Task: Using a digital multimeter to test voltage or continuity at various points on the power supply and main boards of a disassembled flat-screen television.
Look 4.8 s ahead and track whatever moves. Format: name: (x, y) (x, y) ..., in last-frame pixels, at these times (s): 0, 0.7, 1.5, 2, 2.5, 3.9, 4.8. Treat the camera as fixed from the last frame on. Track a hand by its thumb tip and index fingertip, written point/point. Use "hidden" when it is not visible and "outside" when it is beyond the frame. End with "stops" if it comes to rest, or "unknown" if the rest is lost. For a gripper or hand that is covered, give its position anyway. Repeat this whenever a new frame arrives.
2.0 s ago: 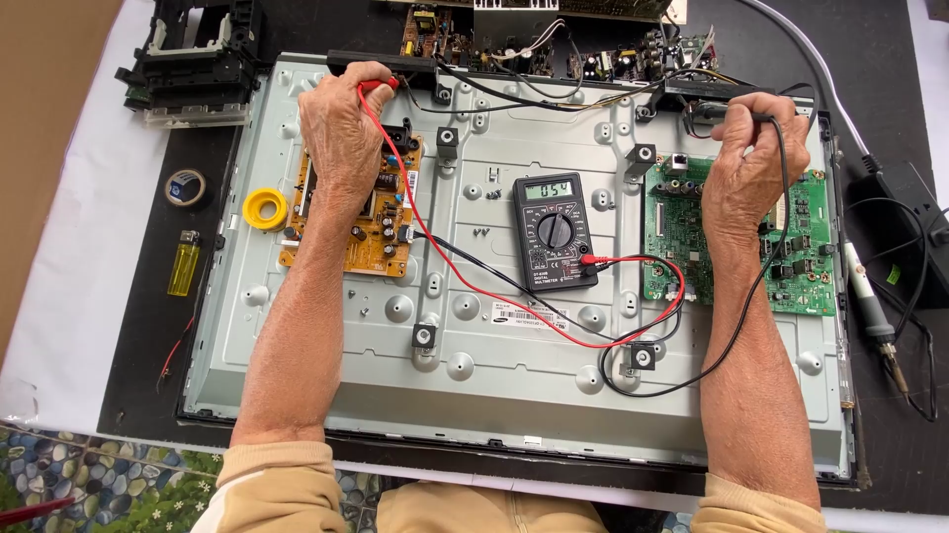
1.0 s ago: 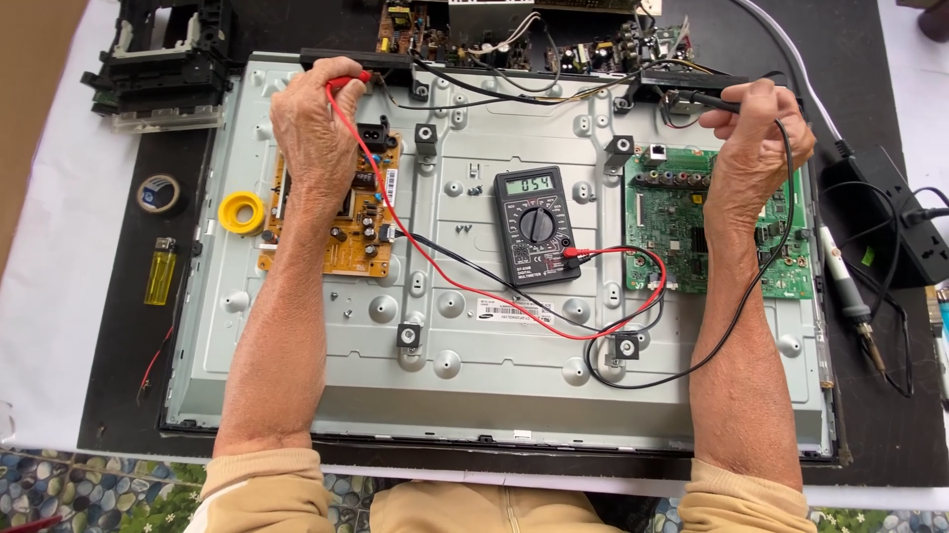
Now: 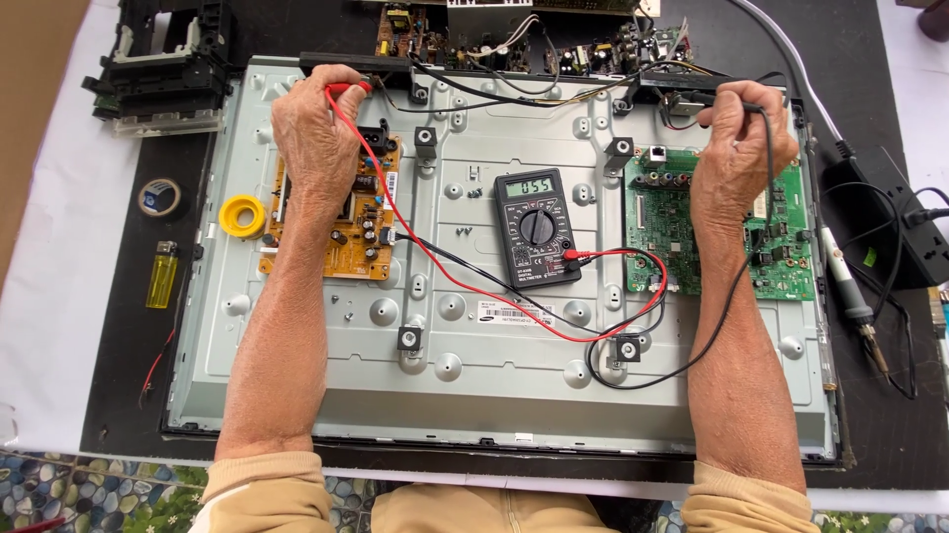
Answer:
black multimeter probe: (728, 104) (707, 109) (717, 107) stops
right hand: (734, 92)/(719, 95) (713, 102)/(692, 112) (722, 98)/(704, 101) (722, 99)/(701, 105) (720, 99)/(697, 108) (729, 95)/(712, 98) (725, 96)/(708, 98)

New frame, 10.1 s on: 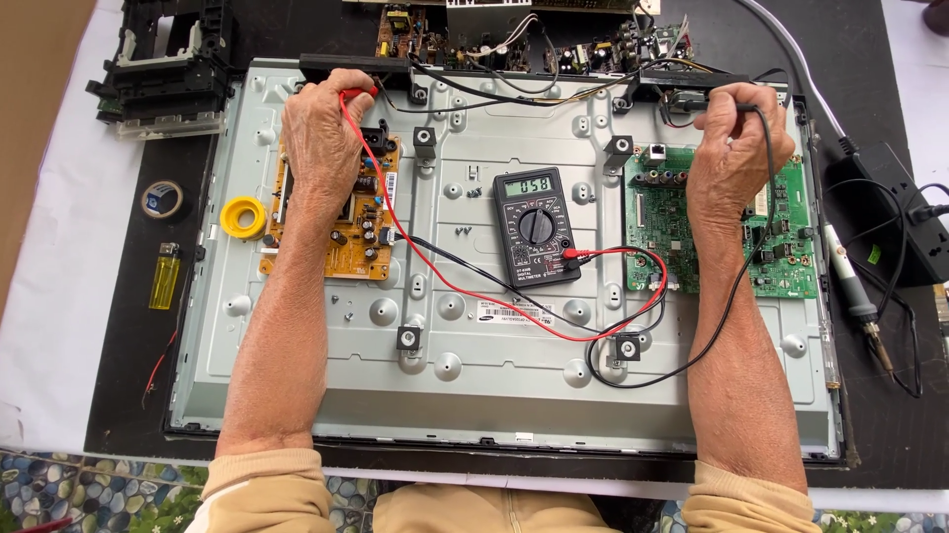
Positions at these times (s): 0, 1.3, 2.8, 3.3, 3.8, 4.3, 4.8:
right hand: (727, 94)/(713, 103) (722, 94)/(705, 96) (728, 94)/(710, 99) (727, 97)/(705, 104) (719, 97)/(693, 113) (718, 98)/(698, 104) (730, 93)/(712, 97)

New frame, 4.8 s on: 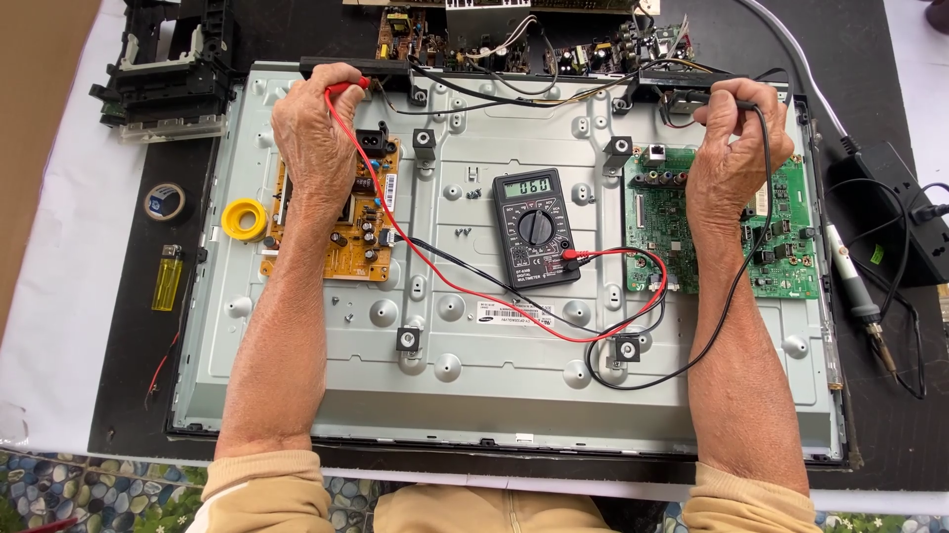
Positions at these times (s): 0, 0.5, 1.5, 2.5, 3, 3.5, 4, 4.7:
right hand: (727, 93)/(710, 97) (724, 93)/(706, 96) (724, 96)/(706, 97) (725, 94)/(705, 100) (723, 94)/(708, 101) (708, 101)/(691, 105) (728, 94)/(713, 95) (721, 94)/(704, 97)

